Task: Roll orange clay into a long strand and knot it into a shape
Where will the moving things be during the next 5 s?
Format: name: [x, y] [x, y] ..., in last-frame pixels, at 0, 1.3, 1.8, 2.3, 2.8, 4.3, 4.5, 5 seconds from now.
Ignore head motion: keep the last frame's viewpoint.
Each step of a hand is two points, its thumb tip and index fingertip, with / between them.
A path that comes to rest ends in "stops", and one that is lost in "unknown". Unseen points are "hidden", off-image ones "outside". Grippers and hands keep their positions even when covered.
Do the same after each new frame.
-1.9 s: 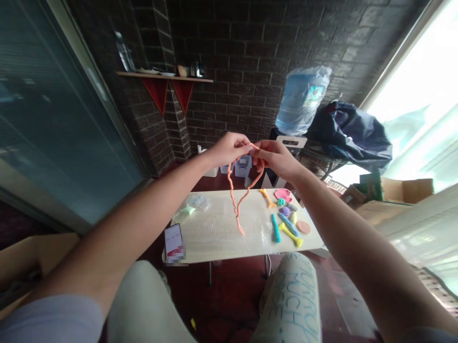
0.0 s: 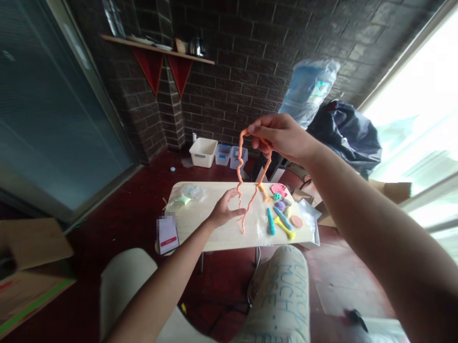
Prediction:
long orange clay strand: [245, 132] [230, 205] [243, 194] [241, 217] [232, 215] [227, 213] stops
left hand: [246, 213]/[240, 194] [232, 202]/[229, 205] [224, 212]/[222, 211] [223, 207]/[220, 198] [231, 218]/[231, 222] [227, 215]/[228, 214] stops
right hand: [244, 129]/[248, 137] [235, 213]/[232, 219] [266, 181]/[264, 189] [255, 192]/[254, 197] [247, 209]/[247, 216] [228, 216]/[227, 215] [228, 216]/[227, 214] [228, 215]/[227, 210]

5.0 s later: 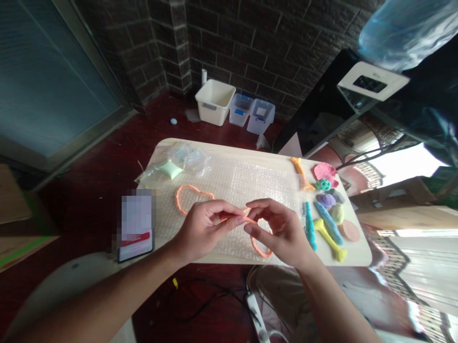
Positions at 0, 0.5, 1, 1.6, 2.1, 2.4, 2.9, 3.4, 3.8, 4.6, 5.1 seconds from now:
long orange clay strand: [245, 218] [242, 215] [239, 211] [240, 214] [240, 213] [238, 216] [237, 215] [237, 215] [241, 211] stops
left hand: [246, 220]/[247, 217] [243, 216]/[244, 215] [242, 218]/[244, 215] [240, 219]/[242, 218] [238, 219]/[240, 216] [238, 219]/[240, 218] [238, 220]/[240, 219] [239, 223]/[242, 214] [240, 219]/[242, 214] [238, 214]/[241, 213] [240, 217]/[240, 216]
right hand: [246, 226]/[244, 212] [246, 223]/[243, 219] [244, 222]/[240, 222] [244, 223]/[240, 214] [242, 224]/[237, 222] [241, 225]/[238, 221] [242, 226]/[237, 224] [247, 219]/[242, 219] [245, 220]/[240, 217] [243, 222]/[240, 214] [244, 221]/[240, 219]

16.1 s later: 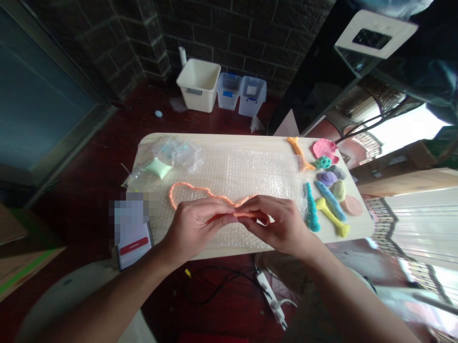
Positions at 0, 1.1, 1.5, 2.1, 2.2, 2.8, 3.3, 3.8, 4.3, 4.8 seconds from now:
long orange clay strand: [236, 212] [237, 216] [237, 210] [238, 204] [238, 210] [237, 208] [232, 205] stops
right hand: [242, 220]/[237, 214] [243, 224]/[237, 224] [244, 221]/[235, 222] [241, 220]/[233, 216] [239, 221]/[232, 210] [240, 218]/[233, 210] [240, 212]/[231, 209] [243, 211]/[234, 210] [244, 213]/[236, 209] [240, 216]/[232, 215]

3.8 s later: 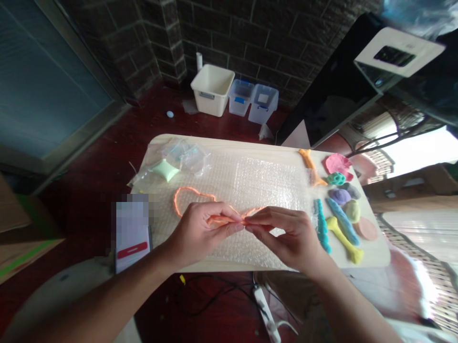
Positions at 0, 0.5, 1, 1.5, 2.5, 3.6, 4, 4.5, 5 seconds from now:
long orange clay strand: [243, 218] [244, 219] [242, 221] [240, 229] [237, 215] [235, 225] [237, 222] [239, 220] [244, 220]
left hand: [244, 225]/[244, 222] [246, 227]/[249, 219] [245, 231]/[246, 229] [247, 238]/[247, 230] [240, 219]/[242, 216] [240, 231]/[243, 226] [240, 226]/[242, 221] [240, 224]/[242, 222] [238, 221]/[241, 222]
right hand: [253, 228]/[244, 226] [254, 230]/[245, 226] [249, 233]/[241, 232] [249, 238]/[239, 236] [243, 223]/[237, 219] [243, 236]/[238, 233] [244, 232]/[238, 229] [243, 228]/[240, 221] [243, 232]/[240, 222]

